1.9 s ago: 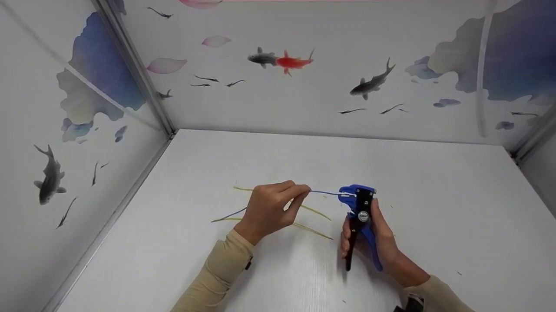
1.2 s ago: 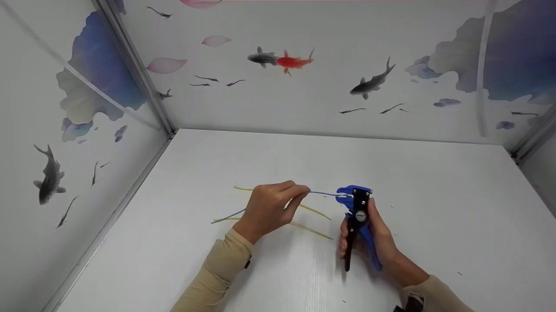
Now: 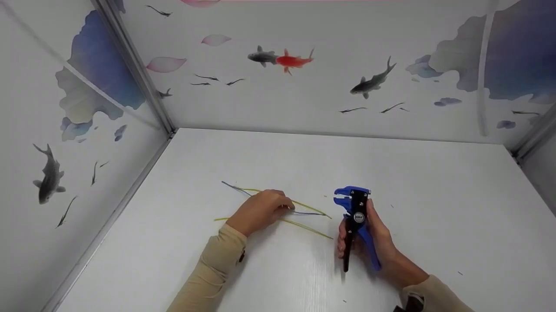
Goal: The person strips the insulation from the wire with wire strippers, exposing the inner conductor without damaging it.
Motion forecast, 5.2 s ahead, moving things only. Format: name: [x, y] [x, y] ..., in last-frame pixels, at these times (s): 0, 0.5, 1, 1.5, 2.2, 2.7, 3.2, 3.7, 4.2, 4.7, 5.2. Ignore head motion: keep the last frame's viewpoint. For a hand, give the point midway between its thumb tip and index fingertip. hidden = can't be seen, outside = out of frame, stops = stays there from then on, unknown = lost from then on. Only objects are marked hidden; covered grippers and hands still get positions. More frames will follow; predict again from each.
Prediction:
yellow wire: [294, 201] [294, 201] [292, 200] [294, 199] [299, 196] [301, 197] [300, 193] [308, 186] [315, 183] [316, 182] [303, 180]
left hand: [295, 211] [291, 200] [291, 202] [294, 203] [301, 197] [300, 196] [301, 194] [305, 196] [313, 189] [310, 193] [303, 192]

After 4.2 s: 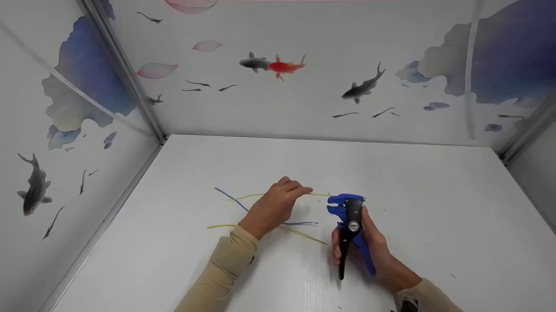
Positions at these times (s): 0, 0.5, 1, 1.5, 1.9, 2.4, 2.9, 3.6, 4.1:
left hand: [307, 194] [303, 198] [297, 198] [297, 201] [301, 204] stops

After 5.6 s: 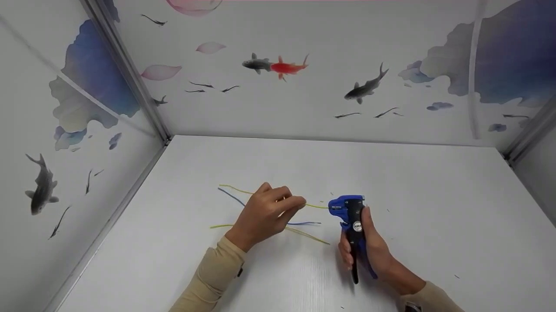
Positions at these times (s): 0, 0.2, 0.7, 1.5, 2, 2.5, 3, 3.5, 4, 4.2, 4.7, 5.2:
yellow wire: [307, 205] [307, 205] [307, 206] [306, 206] [306, 206] [305, 205] [305, 205] [305, 204] [303, 202] [300, 201] [301, 201] [297, 198]

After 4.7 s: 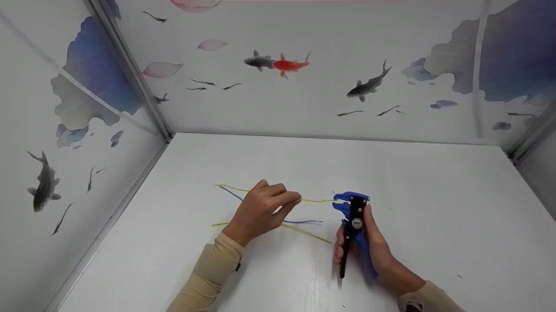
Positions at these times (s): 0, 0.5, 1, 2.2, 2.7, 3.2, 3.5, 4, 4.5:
left hand: [303, 202] [300, 199] [300, 200] [296, 198] [297, 196] [296, 199] [291, 198] [291, 201] [294, 205]

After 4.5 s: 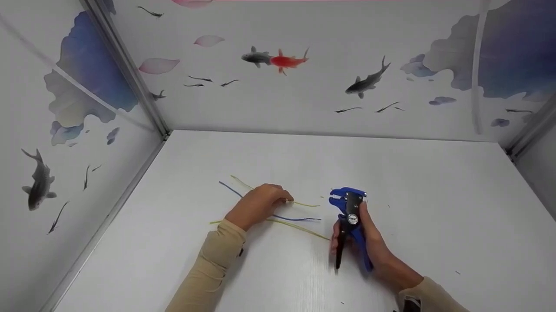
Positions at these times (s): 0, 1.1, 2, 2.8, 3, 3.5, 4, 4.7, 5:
blue wire: [275, 216] [275, 216] [294, 220] [298, 210] [299, 203] [299, 199] [296, 199] [295, 209] [296, 214]
left hand: [292, 203] [296, 207] [300, 217] [299, 209] [303, 204] [308, 201] [307, 201] [306, 212] [305, 216]

